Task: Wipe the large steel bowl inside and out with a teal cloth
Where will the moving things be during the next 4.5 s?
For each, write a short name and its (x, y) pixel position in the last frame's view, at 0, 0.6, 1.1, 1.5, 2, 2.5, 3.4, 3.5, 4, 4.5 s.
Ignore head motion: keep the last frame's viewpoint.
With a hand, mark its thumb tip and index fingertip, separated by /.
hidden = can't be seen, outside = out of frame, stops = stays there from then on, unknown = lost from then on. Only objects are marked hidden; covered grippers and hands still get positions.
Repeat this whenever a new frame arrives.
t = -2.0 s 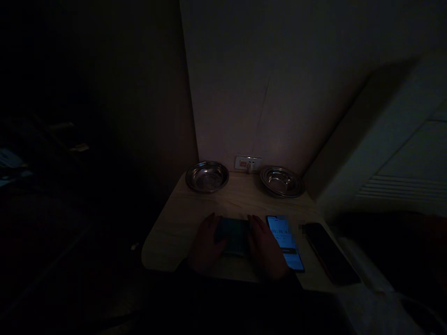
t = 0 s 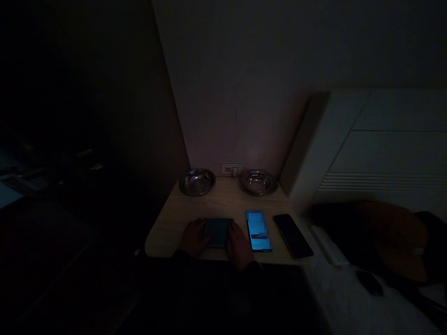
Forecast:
large steel bowl: (197, 181) (197, 181) (197, 181) (197, 181) (198, 184) (197, 183) (195, 174) (194, 173) (197, 174) (196, 176)
left hand: (208, 234)/(208, 220) (214, 241)/(216, 227) (201, 212)/(198, 207) (180, 191)/(180, 190) (182, 187)/(183, 186) (181, 187)/(183, 184) (175, 181)/(175, 181) stops
right hand: (231, 241)/(225, 226) (227, 241)/(222, 228) (231, 216)/(226, 212) (225, 189)/(222, 188) (214, 176)/(215, 175) unknown

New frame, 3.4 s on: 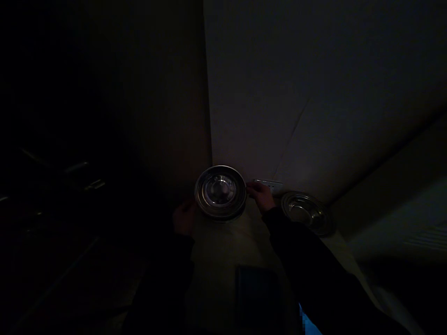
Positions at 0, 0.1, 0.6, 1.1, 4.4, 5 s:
teal cloth: (258, 296) (258, 296) (258, 296) (258, 296) (262, 302) (282, 274)
large steel bowl: (221, 192) (221, 190) (226, 196) (229, 206) (206, 270) (222, 271)
left hand: (197, 201)/(195, 197) (196, 200)/(195, 197) (199, 202)/(199, 199) (198, 210)/(201, 205) (174, 261)/(179, 262) (193, 262)/(199, 257)
right hand: (245, 184)/(245, 182) (246, 183)/(246, 180) (253, 183)/(251, 181) (259, 194)/(255, 190) (266, 282)/(262, 278) (294, 267)/(288, 256)

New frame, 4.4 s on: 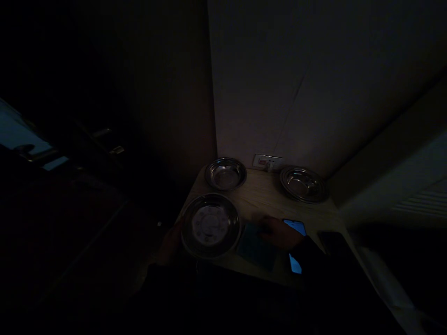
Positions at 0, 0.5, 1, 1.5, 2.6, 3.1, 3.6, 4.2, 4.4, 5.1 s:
teal cloth: (256, 246) (274, 223) (281, 227) (281, 231) (260, 242) (257, 240) (253, 247) (260, 240) (267, 242) (270, 234)
large steel bowl: (211, 225) (224, 225) (233, 225) (235, 226) (245, 224) stops
left hand: (184, 216)/(189, 219) (200, 216)/(205, 215) (208, 215)/(213, 214) (210, 217)/(216, 215) (220, 214)/(226, 209) stops
right hand: (261, 235)/(258, 233) (284, 221)/(281, 215) (291, 227)/(289, 226) (287, 236)/(286, 224) (257, 252)/(250, 243) (252, 248)/(253, 242) (259, 277)/(248, 249) (256, 248)/(248, 235) (283, 233)/(278, 207) (288, 230)/(297, 227)

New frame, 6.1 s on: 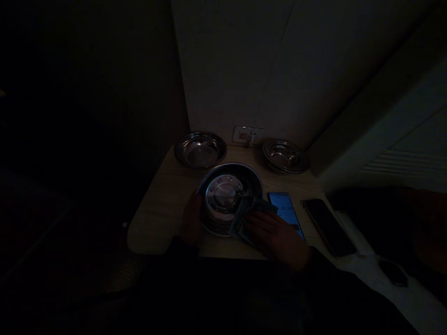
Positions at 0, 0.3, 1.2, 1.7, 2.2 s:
right hand: (252, 236)/(242, 225) (251, 231)/(247, 213) (240, 236)/(236, 217) (249, 233)/(237, 217) (246, 229)/(236, 215)

